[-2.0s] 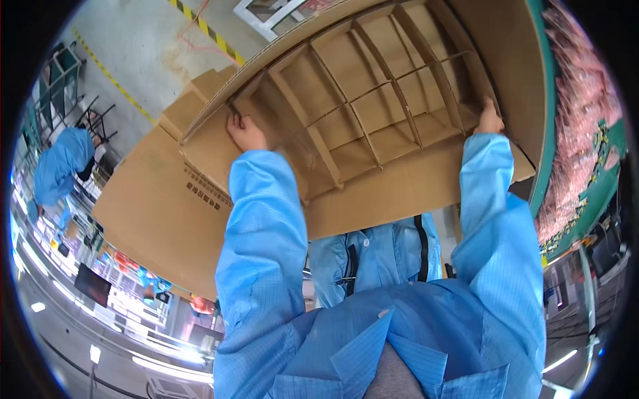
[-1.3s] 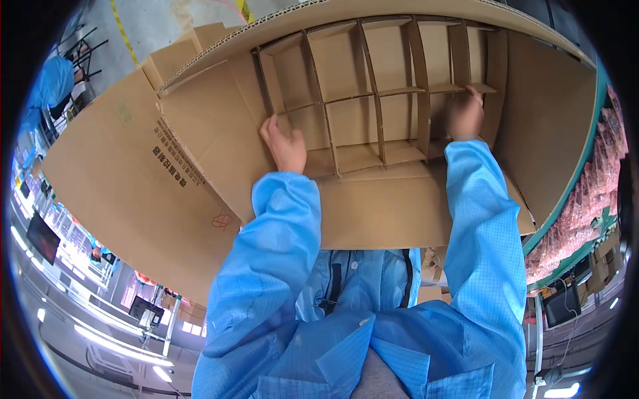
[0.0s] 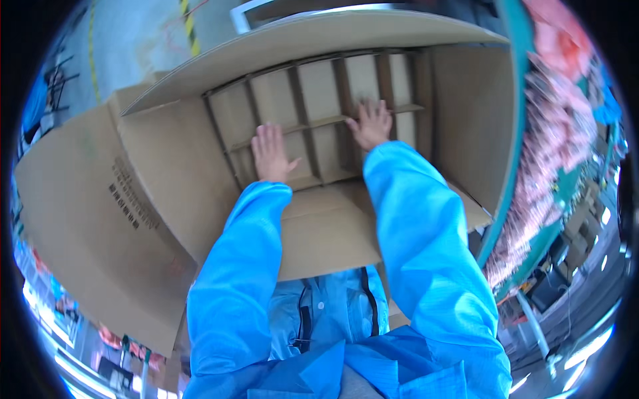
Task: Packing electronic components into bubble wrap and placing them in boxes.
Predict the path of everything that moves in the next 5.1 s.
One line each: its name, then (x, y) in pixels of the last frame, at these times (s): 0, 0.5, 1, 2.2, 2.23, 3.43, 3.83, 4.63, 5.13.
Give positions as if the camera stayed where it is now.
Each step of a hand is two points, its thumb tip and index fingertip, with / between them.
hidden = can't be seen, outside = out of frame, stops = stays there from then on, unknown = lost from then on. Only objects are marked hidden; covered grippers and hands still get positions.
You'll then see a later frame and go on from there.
cardboard grid divider: (321, 124) (363, 101) stops
bunch of pink bubble-wrapped circuit boards: hidden (505, 269) (501, 266) (516, 328) (521, 334) (414, 143) (411, 141) (444, 160) (444, 160)
left hand: (303, 155)/(284, 123) (366, 258)/(370, 228) (518, 251)/(526, 238) (509, 325)/(521, 301) (511, 333)/(524, 309) (408, 143)/(406, 126) (408, 141)/(411, 121) (470, 189)/(464, 184) (518, 247)/(536, 225)
right hand: (355, 118)/(371, 100) (441, 271)/(437, 264) (491, 269)/(479, 269) (506, 334)/(511, 311) (509, 342)/(515, 316) (417, 147)/(410, 148) (421, 145)/(419, 144) (504, 261)/(503, 264) (511, 234)/(502, 232)

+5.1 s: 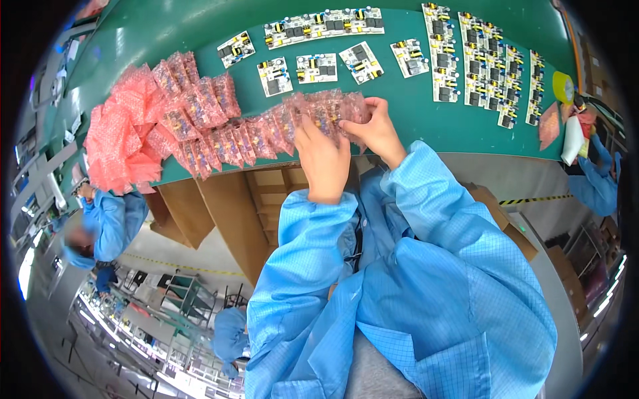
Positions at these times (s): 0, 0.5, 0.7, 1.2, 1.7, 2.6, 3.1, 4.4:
bunch of pink bubble-wrapped circuit boards: (327, 115) (333, 120) (321, 121) (335, 120) (323, 121) (370, 130) (381, 255) (269, 156)
left hand: (342, 137)/(308, 115) (336, 141)/(305, 118) (330, 139)/(300, 119) (346, 141)/(322, 116) (315, 138)/(299, 131) (364, 139)/(338, 122) (371, 276)/(361, 234) (259, 168)/(252, 161)
right hand: (343, 122)/(366, 102) (358, 118)/(350, 105) (342, 130)/(339, 105) (354, 119)/(346, 101) (345, 123)/(333, 104) (392, 134)/(378, 110) (408, 305)/(404, 238) (274, 166)/(281, 157)

